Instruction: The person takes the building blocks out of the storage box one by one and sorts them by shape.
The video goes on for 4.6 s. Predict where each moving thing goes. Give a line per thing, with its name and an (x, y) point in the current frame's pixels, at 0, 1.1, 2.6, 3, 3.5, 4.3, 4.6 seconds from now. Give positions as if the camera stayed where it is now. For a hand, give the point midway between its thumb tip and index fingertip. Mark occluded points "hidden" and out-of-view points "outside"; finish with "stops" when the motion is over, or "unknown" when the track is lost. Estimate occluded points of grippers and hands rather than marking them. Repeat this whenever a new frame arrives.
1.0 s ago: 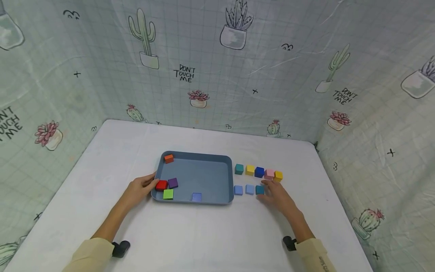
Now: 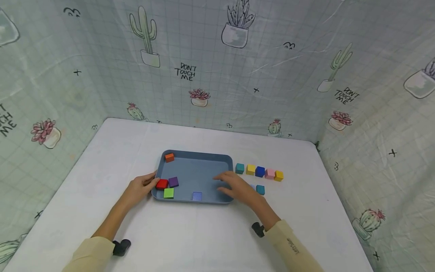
flat blue square block: (197, 196) (197, 196) (199, 197) (201, 196) (204, 193) (216, 184) (222, 181)
right hand: (214, 185) (199, 195) (197, 196) (200, 196) (204, 194) (217, 185) (222, 183)

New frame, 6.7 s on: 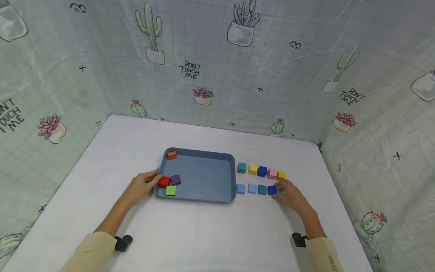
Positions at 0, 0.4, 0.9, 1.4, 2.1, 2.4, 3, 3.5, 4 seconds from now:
right hand: (272, 192) (271, 192) (262, 182) (236, 180) (206, 184) (197, 185) (180, 189) (176, 191) (174, 187)

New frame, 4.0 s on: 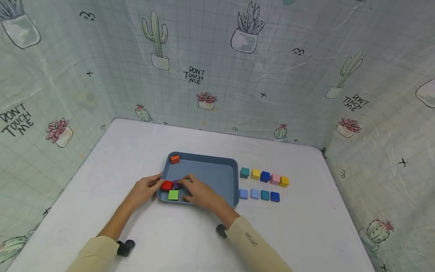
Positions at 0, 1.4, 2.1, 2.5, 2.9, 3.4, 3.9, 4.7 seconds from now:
flat purple square block: (177, 185) (179, 186) (181, 188) (183, 188) (188, 185) (196, 182) (211, 178) (229, 178)
right hand: (177, 191) (180, 187) (180, 190) (182, 189) (187, 188) (195, 185) (210, 181) (228, 180)

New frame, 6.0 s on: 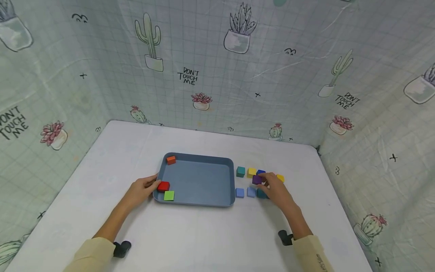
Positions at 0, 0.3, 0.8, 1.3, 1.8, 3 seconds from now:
flat purple square block: (257, 180) (267, 182) (279, 186) (283, 194) stops
right hand: (257, 182) (268, 184) (280, 189) (283, 196) stops

